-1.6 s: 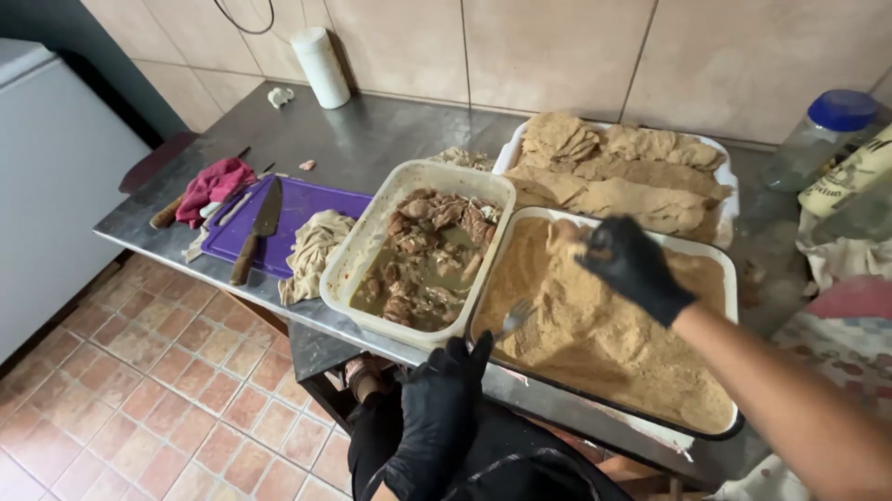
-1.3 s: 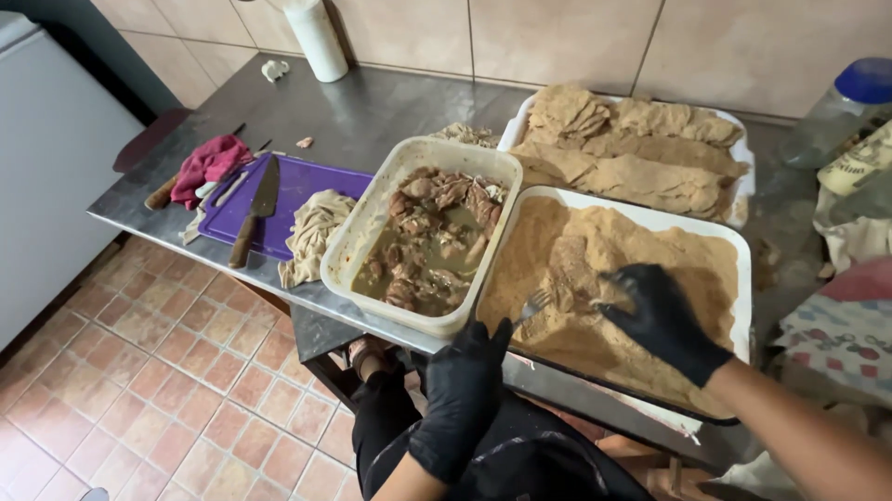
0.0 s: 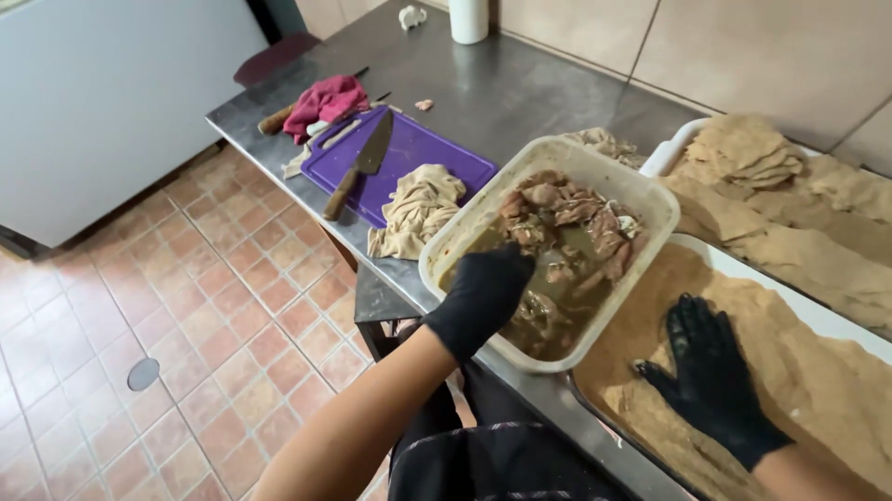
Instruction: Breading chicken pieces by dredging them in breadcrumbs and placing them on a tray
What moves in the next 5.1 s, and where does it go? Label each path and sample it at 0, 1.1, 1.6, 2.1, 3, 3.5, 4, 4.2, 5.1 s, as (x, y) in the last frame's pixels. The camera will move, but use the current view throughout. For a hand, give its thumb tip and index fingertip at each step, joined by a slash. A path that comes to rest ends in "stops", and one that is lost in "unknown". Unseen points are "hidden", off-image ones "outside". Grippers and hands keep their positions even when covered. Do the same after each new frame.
metal fork: hidden hidden (548, 245) (549, 278) (559, 254) (563, 270) stops
flat chicken cutlet: hidden hidden hidden hidden hidden (674, 355) (715, 364) (709, 387) hidden
flat chicken cutlet: hidden hidden (595, 247) (565, 249) (597, 248) (610, 258) stops
left hand: (508, 274)/(523, 263) (531, 285)/(555, 286) (510, 263)/(531, 261) (527, 268)/(531, 270) (523, 271)/(543, 267) (554, 287)/(541, 278) stops
right hand: (642, 367)/(672, 311) (639, 362)/(661, 307) (639, 364)/(663, 310) (642, 365)/(669, 310) (632, 360)/(661, 312) (681, 320)/(704, 296) (740, 343)/(755, 303) (748, 372)/(749, 345) (692, 325)/(700, 288)

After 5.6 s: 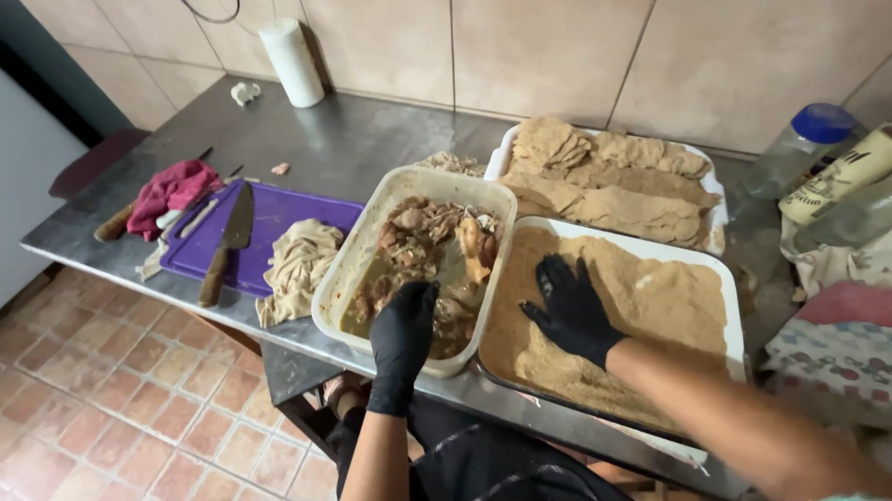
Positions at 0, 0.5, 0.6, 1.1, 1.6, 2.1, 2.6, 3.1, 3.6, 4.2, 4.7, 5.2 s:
flat chicken cutlet: hidden (575, 307) (574, 308) (591, 293) (569, 314) (569, 314) (569, 314) (569, 314) (583, 304) (586, 317) stops
right hand: (525, 305)/(538, 264) (552, 276)/(565, 254) (557, 286)/(570, 265) (594, 290)/(604, 266) (650, 297)/(646, 295) (595, 246)/(591, 244) (532, 278)/(538, 251) (543, 293)/(549, 259) (567, 294)/(569, 262) (586, 353)/(579, 332) (553, 343)/(544, 322) (569, 302)/(572, 271)

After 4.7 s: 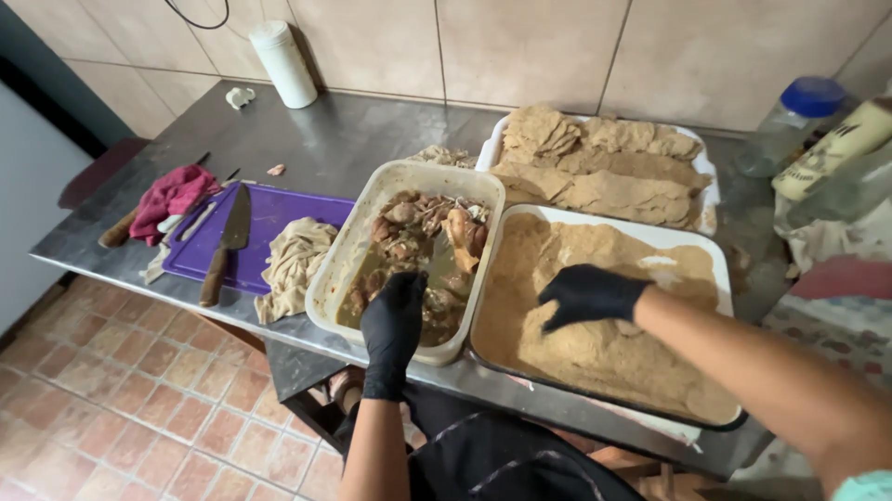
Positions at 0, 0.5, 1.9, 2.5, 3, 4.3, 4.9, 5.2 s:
right hand: (544, 327)/(535, 307) (560, 286)/(563, 256) (594, 364)/(606, 284) (536, 259)/(541, 226) (514, 304)/(532, 254) (598, 300)/(601, 252) (524, 260)/(534, 229) (504, 294)/(519, 251)

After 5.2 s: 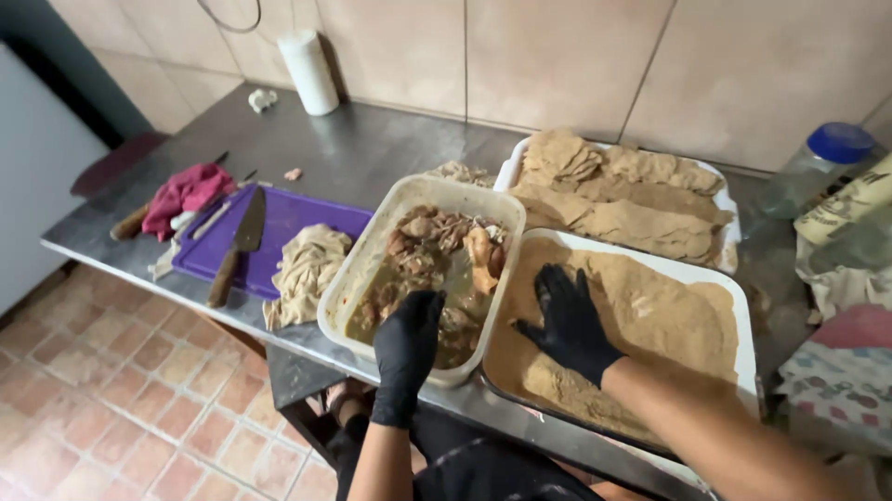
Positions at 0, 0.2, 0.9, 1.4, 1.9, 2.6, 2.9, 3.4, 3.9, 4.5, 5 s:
flat chicken cutlet: (581, 321) (584, 319) (592, 312) (627, 326) hidden hidden hidden (634, 331) (676, 296) (552, 155) (562, 155)
right hand: (518, 324)/(536, 280) (534, 313)/(546, 279) (602, 291)/(609, 252) (528, 402)/(512, 361) (610, 318)/(592, 293) (584, 343)/(591, 302) (596, 329)/(601, 291) (630, 322)/(631, 297) (684, 275)/(691, 252) (567, 134)/(580, 140) (584, 209)/(588, 222)

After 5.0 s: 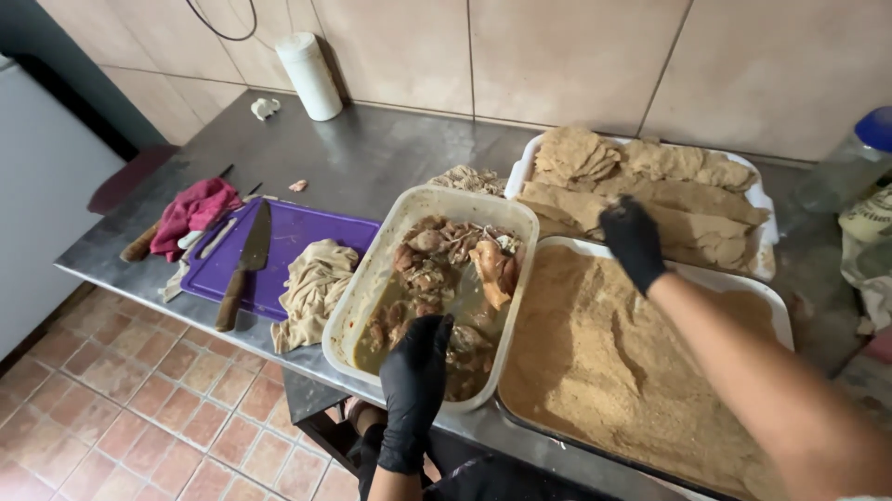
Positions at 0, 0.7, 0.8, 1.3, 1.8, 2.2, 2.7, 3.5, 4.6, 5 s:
metal fork: (459, 299) (539, 292) (576, 298) (580, 401) (456, 289) (457, 288) (450, 293) hidden (449, 297) (462, 285)
flat chicken cutlet: (492, 271) (564, 280) (609, 289) (618, 360) (654, 337) (618, 382) stops
left hand: (449, 324)/(444, 324) (521, 327)/(520, 320) (554, 332)/(561, 327) (556, 441)/(550, 437) (450, 299)/(445, 297) (452, 305)/(449, 303) (452, 306)/(447, 307) (416, 320)/(421, 317) (424, 312)/(440, 311) (456, 308)/(446, 301)
right hand: (602, 215)/(607, 230) (631, 380)/(635, 359) (654, 356)/(654, 334) (643, 327)/(680, 330) (640, 294)/(653, 258) (641, 417)/(666, 344) (615, 302)/(619, 273) (580, 348)/(594, 300) (559, 360)/(575, 313) (584, 329)/(596, 292)

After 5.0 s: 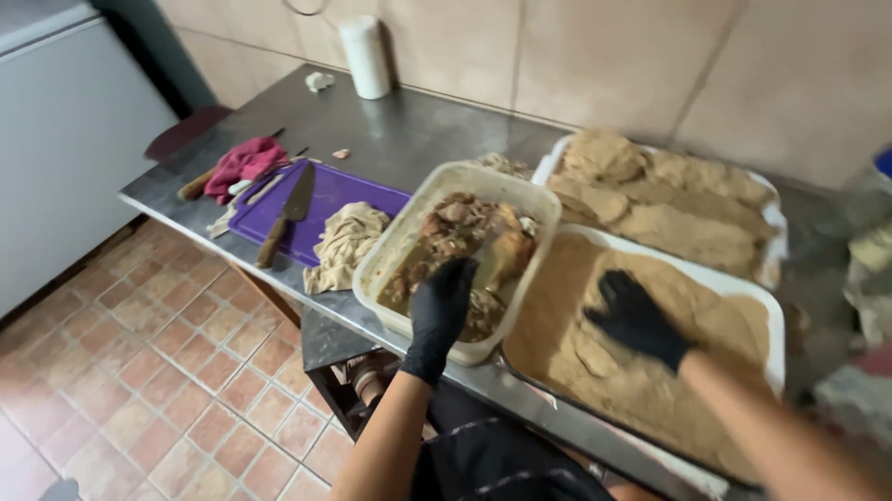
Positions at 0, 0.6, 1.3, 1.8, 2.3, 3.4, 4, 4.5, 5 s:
flat chicken cutlet: (602, 341) (640, 307) (601, 331) stops
right hand: (589, 311)/(604, 280) (636, 273)/(653, 241) (647, 308)/(662, 286) (570, 295)/(588, 261) (564, 323)/(587, 278) (613, 376)/(602, 348) (610, 328)/(605, 310) (596, 304)/(618, 277) (603, 320)/(621, 289)

